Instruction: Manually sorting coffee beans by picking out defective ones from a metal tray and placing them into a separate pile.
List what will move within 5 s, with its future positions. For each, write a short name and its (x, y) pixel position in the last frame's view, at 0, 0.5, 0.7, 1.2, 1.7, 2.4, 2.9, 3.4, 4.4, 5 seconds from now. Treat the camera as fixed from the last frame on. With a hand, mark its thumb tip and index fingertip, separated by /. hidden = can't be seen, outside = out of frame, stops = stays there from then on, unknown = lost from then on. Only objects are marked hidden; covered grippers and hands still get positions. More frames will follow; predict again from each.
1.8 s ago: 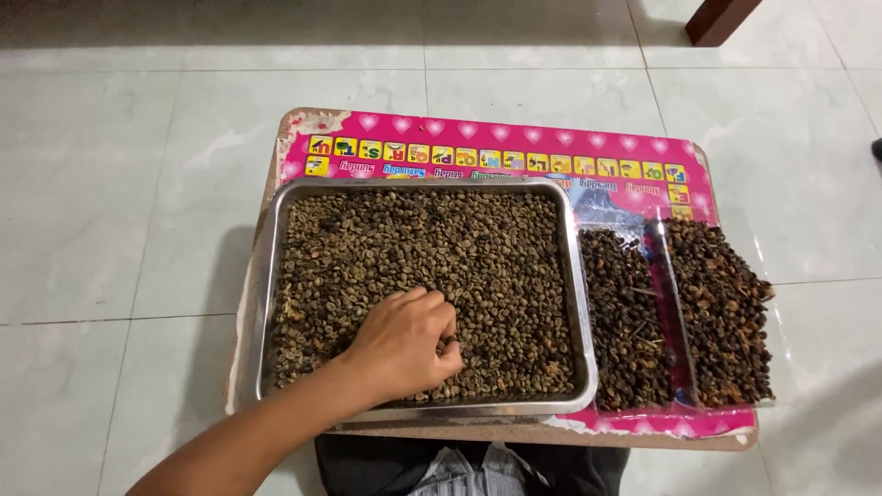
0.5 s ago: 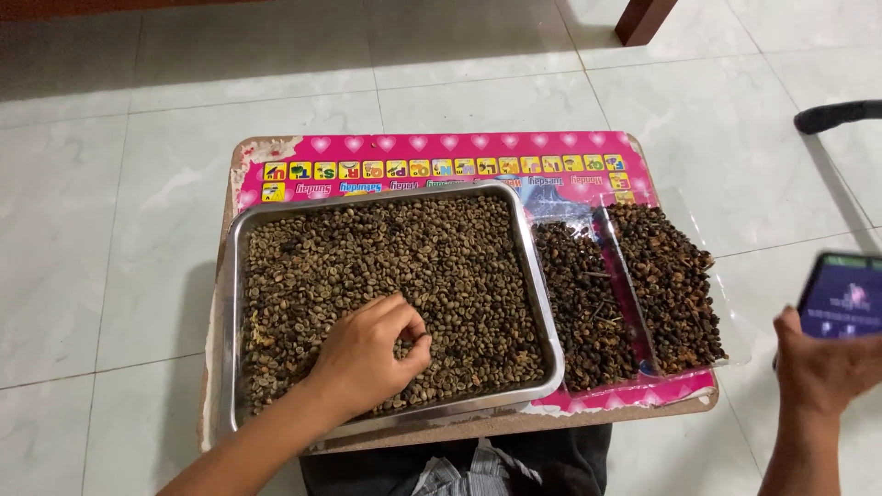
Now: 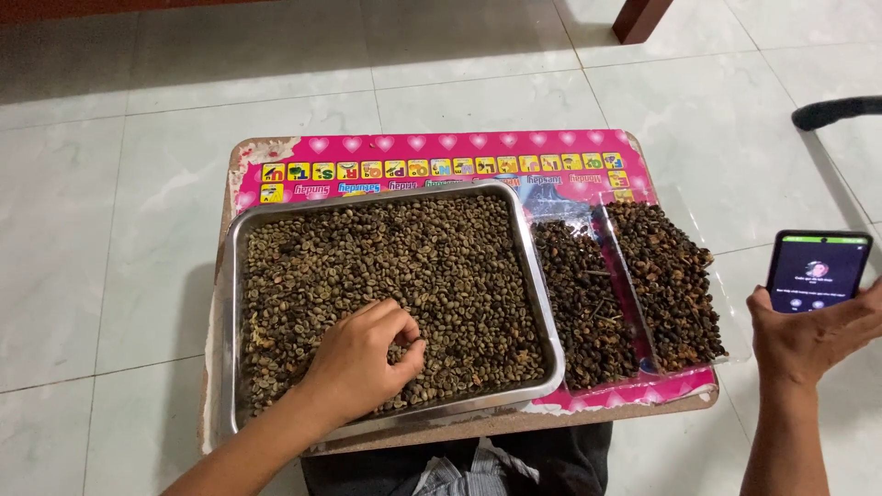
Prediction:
black smartphone: (816, 282) (810, 264) (805, 257) (815, 339) (633, 439) (599, 440) stops
left hand: (413, 343)/(406, 346) (416, 349)/(407, 351) (414, 349)/(406, 351) (402, 338)/(394, 336) (388, 321)/(393, 315) (386, 324)/(392, 319) (384, 324)/(385, 316) (319, 298)/(329, 296) (396, 346)/(403, 344) (407, 330)/(407, 339)
right hand: (776, 288)/(873, 273) (776, 275)/(873, 251) (772, 271)/(868, 240) (798, 325)/(816, 331) (611, 435)/(666, 438) (472, 334)/(446, 332) (454, 313)/(437, 311) (417, 332)/(419, 328) (456, 361)/(451, 347) (472, 360)/(471, 352)

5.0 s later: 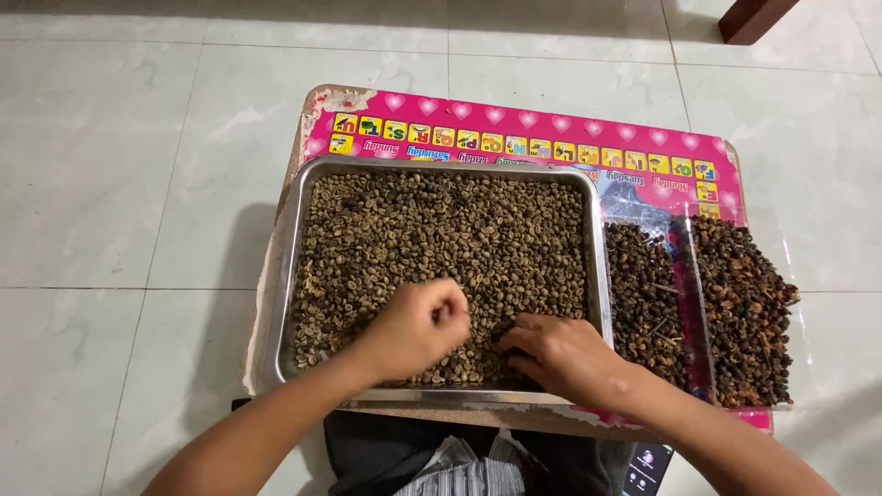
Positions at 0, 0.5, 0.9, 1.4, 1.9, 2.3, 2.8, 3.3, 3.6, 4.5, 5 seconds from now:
left hand: (457, 317)/(455, 327) (458, 301)/(467, 316) (471, 339)/(484, 333) (469, 324)/(476, 321) (391, 282)/(397, 295) (417, 350)/(426, 336) (376, 301)/(381, 310) (398, 293)/(422, 315) (439, 376)/(446, 368) (401, 301)/(417, 309) (403, 320)/(417, 335)
right hand: (513, 359)/(513, 351) (530, 353)/(525, 350) (550, 304)/(531, 312) (509, 340)/(505, 337) (502, 338)/(503, 338) (509, 301)/(493, 297) (450, 345)/(443, 333) (467, 354)/(456, 353) (489, 318)/(490, 336) (457, 364)/(457, 355) (457, 337)/(449, 353)

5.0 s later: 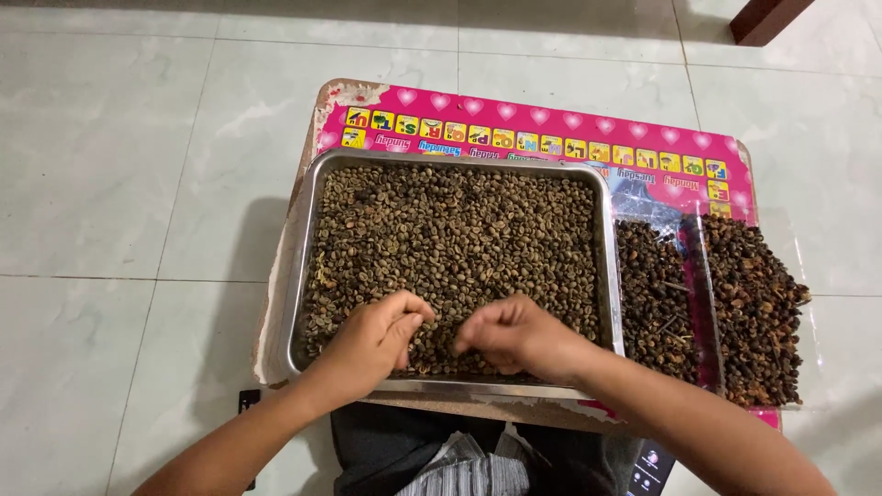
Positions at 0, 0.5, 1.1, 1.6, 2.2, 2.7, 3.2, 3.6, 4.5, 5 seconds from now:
left hand: (415, 311)/(428, 326) (418, 363)/(406, 334) (518, 258)/(518, 281) (795, 311)/(789, 295) (498, 264)/(508, 264) (507, 269)/(516, 275) (469, 279)/(465, 273) (432, 248)/(443, 237) (407, 246)/(408, 237) (463, 265)/(462, 266)
right hand: (467, 329)/(459, 345) (466, 350)/(465, 353) (557, 300)/(524, 274) (741, 263)/(719, 264) (601, 284)/(593, 269) (606, 266)/(589, 253) (562, 288)/(563, 284) (592, 285)/(588, 284) (520, 264)/(513, 264) (511, 257)/(502, 261)

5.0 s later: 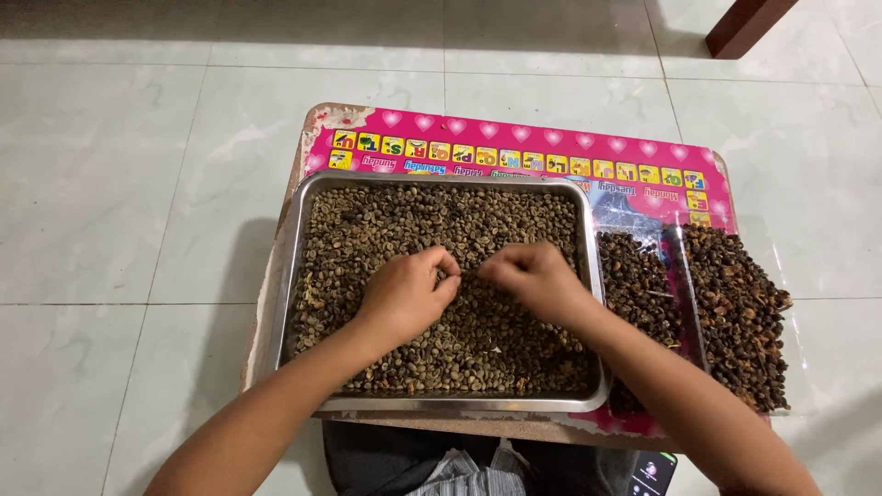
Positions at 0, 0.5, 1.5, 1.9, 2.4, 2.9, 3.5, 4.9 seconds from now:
left hand: (448, 281)/(447, 281) (411, 300)/(416, 292) (431, 296)/(440, 292) (427, 269)/(437, 265) (425, 286)/(427, 287) (404, 277)/(413, 275) (439, 285)/(431, 293) (414, 254)/(403, 243)
right hand: (495, 271)/(487, 275) (486, 296)/(485, 293) (504, 304)/(499, 298) (530, 267)/(524, 265) (489, 262)/(480, 250) (484, 281)/(473, 273) (490, 281)/(477, 274) (527, 235)/(519, 220)

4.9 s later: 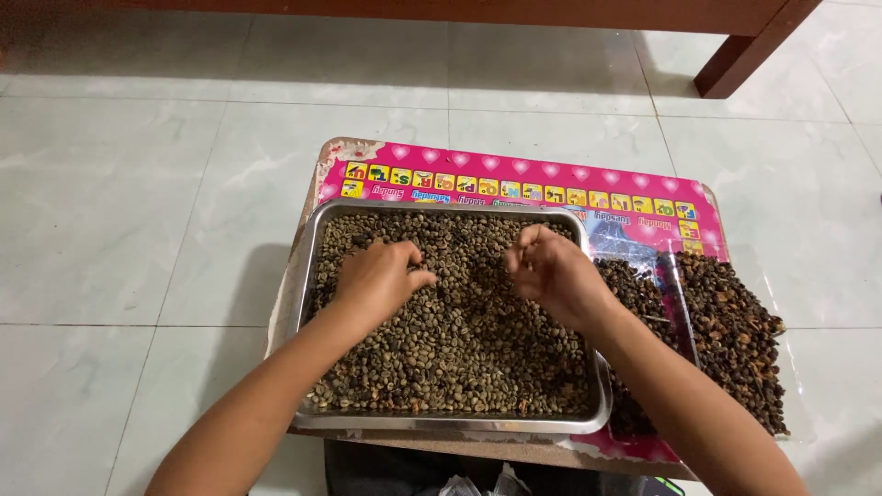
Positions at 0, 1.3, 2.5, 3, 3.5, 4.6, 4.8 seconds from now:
left hand: (424, 274)/(413, 264) (430, 231)/(432, 222) (426, 291)/(430, 300) (409, 249)/(416, 243) (423, 235)/(427, 224) (420, 224)/(424, 219) (429, 228)/(431, 223)
right hand: (530, 257)/(522, 243) (492, 262)/(477, 266) (469, 249)/(472, 247) (496, 211)/(482, 219) (468, 233)/(472, 233) (560, 219)/(553, 204) (529, 219)/(519, 216)

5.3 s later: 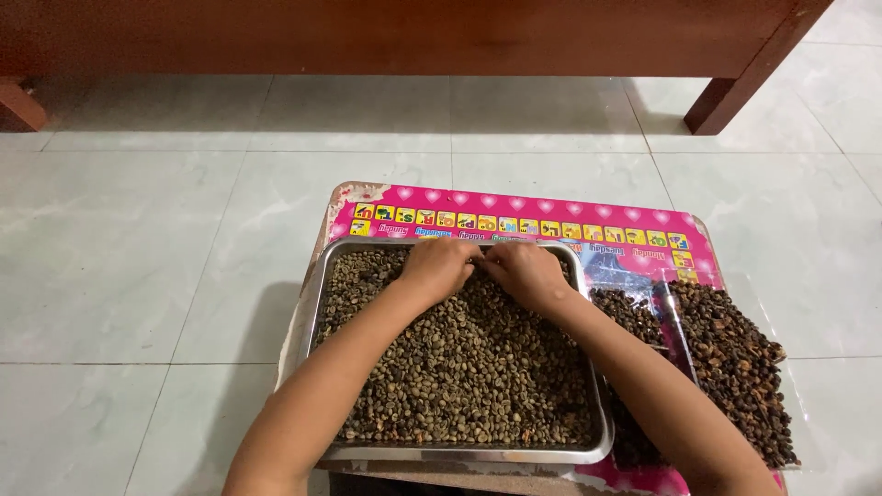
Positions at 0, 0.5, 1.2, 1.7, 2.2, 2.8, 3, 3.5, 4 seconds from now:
left hand: (465, 265)/(470, 261) (509, 266)/(512, 264) (664, 332)/(664, 313) (492, 291)/(504, 268) (348, 280)/(360, 279) (371, 271)/(377, 265) (370, 272)/(380, 267) (417, 309)/(430, 307) (533, 370)/(537, 353)
right hand: (492, 268)/(491, 265) (519, 254)/(502, 258) (667, 338)/(654, 304) (637, 346)/(627, 308) (466, 296)/(456, 297) (415, 262)/(413, 263) (425, 281)/(422, 282) (503, 319)/(492, 312) (535, 324)/(509, 339)

